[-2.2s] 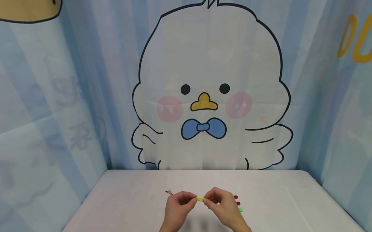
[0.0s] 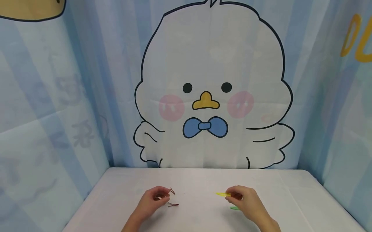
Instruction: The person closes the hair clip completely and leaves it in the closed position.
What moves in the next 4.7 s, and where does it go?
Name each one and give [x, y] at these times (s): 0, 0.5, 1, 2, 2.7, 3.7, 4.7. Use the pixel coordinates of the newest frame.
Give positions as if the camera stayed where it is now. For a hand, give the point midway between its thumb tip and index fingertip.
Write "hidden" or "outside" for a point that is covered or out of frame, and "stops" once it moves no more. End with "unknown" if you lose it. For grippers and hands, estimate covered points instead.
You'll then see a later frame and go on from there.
yellow snap hair clip: [223, 194] [230, 200] [236, 213] [238, 218] [242, 216] stops
red snap hair clip: [173, 205] [173, 205] [173, 205] [174, 204] [173, 192] [187, 195] [199, 201]
left hand: [171, 193] [169, 196] [168, 198] [172, 203] [171, 192] [185, 193] [197, 197]
right hand: [227, 196] [233, 200] [239, 211] [241, 213] [237, 198] [217, 194] [204, 198]

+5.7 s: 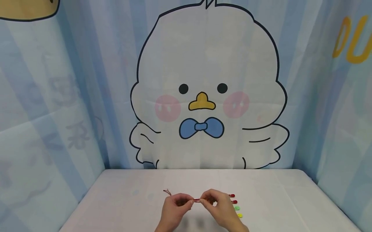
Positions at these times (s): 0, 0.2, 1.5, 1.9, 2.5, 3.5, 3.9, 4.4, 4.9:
red snap hair clip: [197, 200] [198, 200] [198, 197] [204, 197] [214, 200] [237, 213] [240, 219] [241, 225] [240, 226]
left hand: [195, 198] [195, 198] [193, 195] [179, 190] [165, 186] stops
right hand: [201, 197] [201, 197] [202, 198] [205, 198] [216, 200] [238, 212] [240, 216] [240, 223] [239, 223]

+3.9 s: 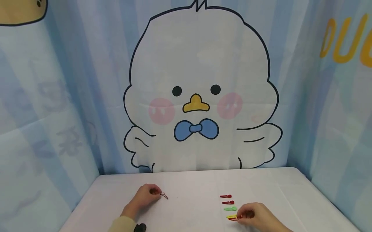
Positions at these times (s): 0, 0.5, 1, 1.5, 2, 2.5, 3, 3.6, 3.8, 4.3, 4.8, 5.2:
red snap hair clip: [164, 195] [164, 195] [163, 191] [164, 188] [171, 189] [179, 196] [190, 196] stops
left hand: [162, 194] [162, 193] [161, 191] [163, 187] [168, 189] [175, 194] [186, 194] [190, 198] stops
right hand: [237, 217] [237, 223] [236, 223] [236, 214] [228, 202] [211, 196] [201, 195] [197, 197] stops

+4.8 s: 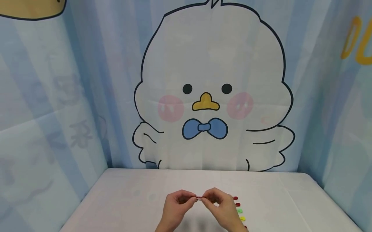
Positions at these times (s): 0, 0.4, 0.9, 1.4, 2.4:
red snap hair clip: [199, 198] [199, 197] [200, 197] [201, 198] [218, 190]
left hand: [197, 194] [198, 195] [198, 195] [198, 194] [191, 190]
right hand: [203, 195] [203, 195] [202, 196] [203, 198] [219, 190]

